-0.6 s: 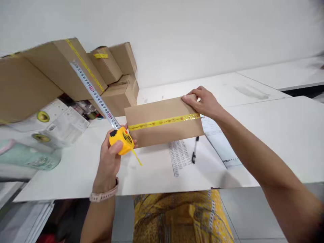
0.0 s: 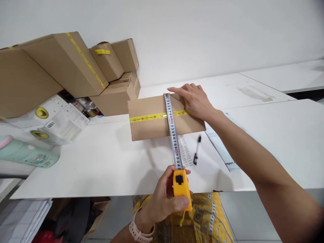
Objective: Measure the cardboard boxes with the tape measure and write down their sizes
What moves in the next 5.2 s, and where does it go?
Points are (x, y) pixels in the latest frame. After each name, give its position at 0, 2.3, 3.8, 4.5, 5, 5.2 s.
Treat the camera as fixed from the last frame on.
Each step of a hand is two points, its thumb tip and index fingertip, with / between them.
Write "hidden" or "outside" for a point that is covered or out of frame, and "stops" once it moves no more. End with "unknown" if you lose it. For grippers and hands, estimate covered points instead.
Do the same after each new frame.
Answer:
yellow tape measure: (181, 189) (152, 144) (156, 123) stops
black and clear pen: (197, 150) (194, 159) (244, 159) (204, 168) (209, 163) (206, 160)
left hand: (191, 204)/(186, 173) (161, 161)/(143, 133) (182, 182)/(189, 157) (181, 169)/(189, 158) (181, 169)/(189, 153) (181, 169)/(189, 154)
right hand: (180, 97)/(169, 91) (197, 164)/(200, 156) (291, 174)/(267, 176) (192, 166)/(196, 166) (188, 163)/(193, 168) (187, 163)/(191, 166)

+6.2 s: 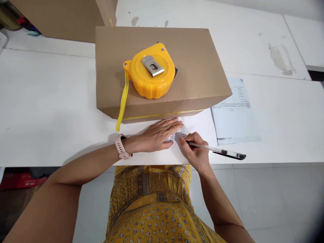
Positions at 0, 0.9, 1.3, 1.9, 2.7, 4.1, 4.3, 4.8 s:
black and clear pen: (215, 150) (216, 148) (216, 148) (220, 145) (218, 145) (219, 145) (227, 148) (205, 135)
left hand: (172, 141)/(184, 126) (172, 141)/(185, 127) (172, 141)/(183, 126) (171, 141)/(184, 127) (171, 141)/(183, 126) (171, 141)/(184, 127) (171, 141)/(185, 126) (173, 144)/(190, 139)
right hand: (180, 139)/(185, 145) (181, 138)/(187, 145) (181, 138)/(187, 145) (183, 136)/(189, 143) (183, 137)/(189, 143) (184, 136)/(191, 143) (189, 134)/(194, 142) (213, 124)/(204, 113)

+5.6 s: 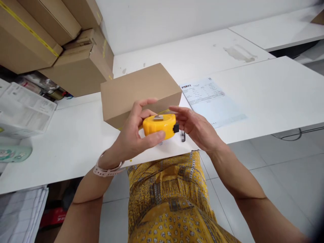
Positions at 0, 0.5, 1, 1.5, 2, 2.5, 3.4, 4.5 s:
yellow tape measure: (160, 126) (74, 103) (71, 111) (79, 109) (76, 115) (159, 142) (111, 164) (170, 159)
left hand: (162, 131)/(154, 102) (65, 97)/(76, 94) (63, 104)/(77, 107) (68, 101)/(86, 108) (72, 116)/(85, 106) (162, 145)/(167, 135) (122, 167)/(104, 147) (181, 179)/(173, 150)
right hand: (186, 109)/(171, 110) (187, 61)/(191, 65) (163, 75)/(167, 79) (160, 77)/(162, 86) (161, 72)/(166, 79) (127, 68)/(130, 75) (161, 43)/(159, 59) (161, 54)/(146, 51)

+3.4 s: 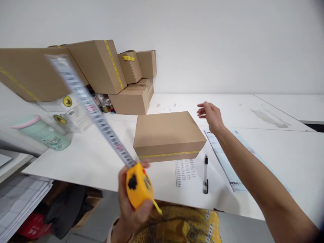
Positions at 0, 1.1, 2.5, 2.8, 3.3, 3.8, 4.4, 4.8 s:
cardboard box with yellow tape: (168, 136) (175, 129) (172, 132) (172, 138) (167, 124) (171, 121) stops
yellow tape measure: (139, 186) (193, 207) hidden (132, 155) (137, 135) (164, 183) (168, 167) (173, 132)
left hand: (151, 193)/(137, 166) (206, 242)/(197, 197) unknown
right hand: (202, 100)/(196, 108) (202, 108)/(190, 103) (207, 112)/(202, 102) (213, 126)/(211, 120) (200, 137)/(200, 131) (245, 136)/(217, 129) (217, 146)/(210, 146) (217, 143)/(221, 159)

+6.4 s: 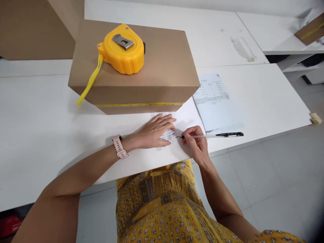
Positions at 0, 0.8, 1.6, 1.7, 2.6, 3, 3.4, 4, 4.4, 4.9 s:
right hand: (185, 133)/(185, 136) (178, 135)/(184, 140) (179, 134)/(185, 139) stops

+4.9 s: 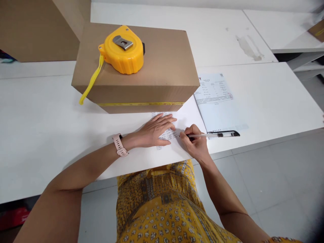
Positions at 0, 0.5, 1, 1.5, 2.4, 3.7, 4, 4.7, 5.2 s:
yellow tape measure: (124, 50) (124, 50) (124, 50) (124, 50) (129, 45) (6, 49) (35, 39) (47, 67) (43, 50)
black and clear pen: (211, 135) (210, 134) (212, 135) (194, 126) (187, 125) stops
left hand: (168, 142)/(174, 133) (168, 142)/(174, 133) (168, 142)/(173, 133) (170, 138)/(174, 133) (147, 65)/(123, 19) outside/(6, 34) outside/(26, 19) outside/(38, 48) outside/(31, 30)
right hand: (180, 133)/(186, 137) (181, 132)/(187, 137) (182, 132)/(188, 137) (201, 118)/(192, 112) (202, 118)/(195, 112) (184, 53)/(190, 54) (176, 54)/(178, 48) (187, 42)/(181, 48) (186, 47)/(181, 50)

